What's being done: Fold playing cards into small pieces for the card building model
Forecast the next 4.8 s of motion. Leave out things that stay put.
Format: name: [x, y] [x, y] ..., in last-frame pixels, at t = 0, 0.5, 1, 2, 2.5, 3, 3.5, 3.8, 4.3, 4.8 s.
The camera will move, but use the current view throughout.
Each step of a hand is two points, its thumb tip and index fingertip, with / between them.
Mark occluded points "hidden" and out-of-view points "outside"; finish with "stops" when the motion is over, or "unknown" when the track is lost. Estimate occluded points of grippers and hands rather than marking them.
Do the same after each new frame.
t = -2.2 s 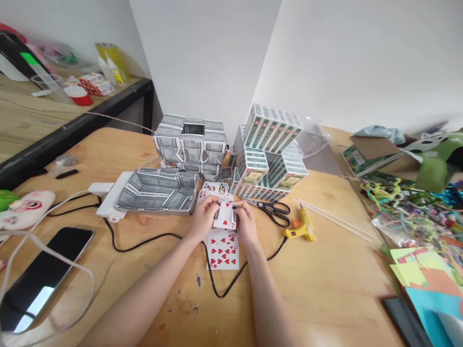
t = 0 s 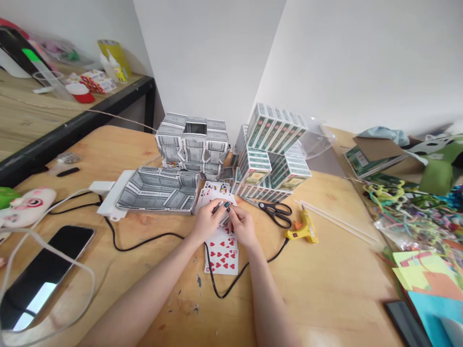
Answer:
red hearts playing card: [224, 218] [224, 217] [224, 217] [226, 204] [226, 205] [222, 207] [224, 204] [224, 206] [225, 207] [225, 210]
left hand: [226, 206]/[228, 204] [225, 207]/[227, 208] [223, 207]/[224, 211] [222, 205]/[218, 207] [219, 205]/[223, 202] [215, 197]/[220, 195] [216, 200]/[221, 196] [218, 203]/[224, 196] [221, 203]/[227, 198] [220, 206]/[227, 201]
right hand: [229, 209]/[225, 219] [227, 210]/[226, 221] [229, 217]/[224, 221] [236, 206]/[231, 213] [237, 205]/[236, 204] [227, 212]/[229, 213] [230, 208]/[231, 213] [231, 207]/[230, 205] stops

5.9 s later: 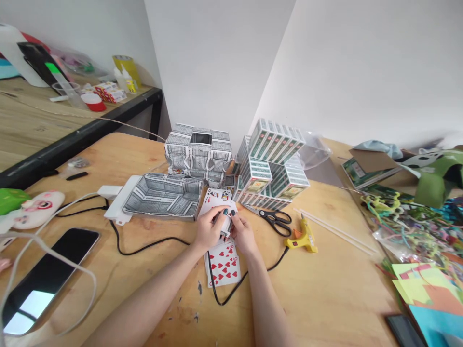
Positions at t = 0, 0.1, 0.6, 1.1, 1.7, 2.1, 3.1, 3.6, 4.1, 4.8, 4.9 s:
red hearts playing card: [226, 224] [226, 222] [223, 221] [224, 219] [222, 219] [221, 219] [223, 221] [224, 218] [230, 214] stops
right hand: [232, 215]/[228, 221] [232, 216]/[227, 220] [228, 221]/[221, 225] [227, 219]/[220, 226] [228, 218]/[219, 221] [225, 219]/[217, 221] [229, 224]/[230, 232] [227, 217]/[221, 223] [238, 217]/[231, 214] [240, 216]/[235, 212] [240, 216]/[235, 213]

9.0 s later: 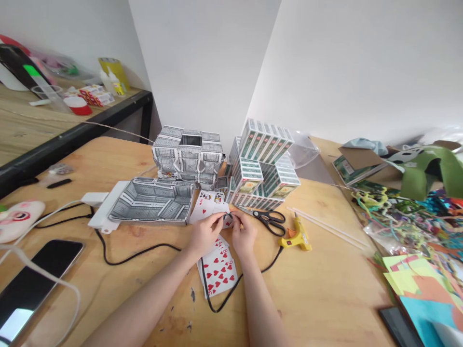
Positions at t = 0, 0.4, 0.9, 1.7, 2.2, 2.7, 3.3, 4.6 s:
left hand: [222, 220]/[225, 214] [219, 221]/[225, 213] [222, 220]/[227, 212] [220, 218]/[223, 217] [217, 217]/[221, 217] [217, 217]/[221, 216] [212, 211]/[213, 208] [216, 216]/[219, 212]

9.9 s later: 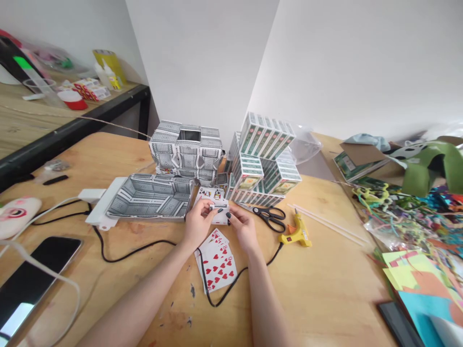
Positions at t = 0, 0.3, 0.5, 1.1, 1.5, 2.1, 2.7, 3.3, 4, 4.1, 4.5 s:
left hand: [216, 210]/[213, 205] [217, 210]/[212, 208] [218, 212]/[213, 214] [219, 212]/[219, 208] [218, 212]/[222, 210] [220, 218]/[226, 214] [218, 218]/[227, 212] [218, 213]/[222, 213] [217, 212]/[220, 212] [216, 211]/[219, 210] [214, 209]/[216, 204]
right hand: [229, 214]/[225, 207] [230, 212]/[224, 211] [233, 210]/[228, 216] [227, 214]/[221, 212] [230, 215]/[226, 213] [234, 215]/[227, 214] [235, 215]/[229, 213] [231, 215]/[227, 212] [230, 220]/[225, 213] [231, 218]/[226, 211] [227, 216]/[222, 211]

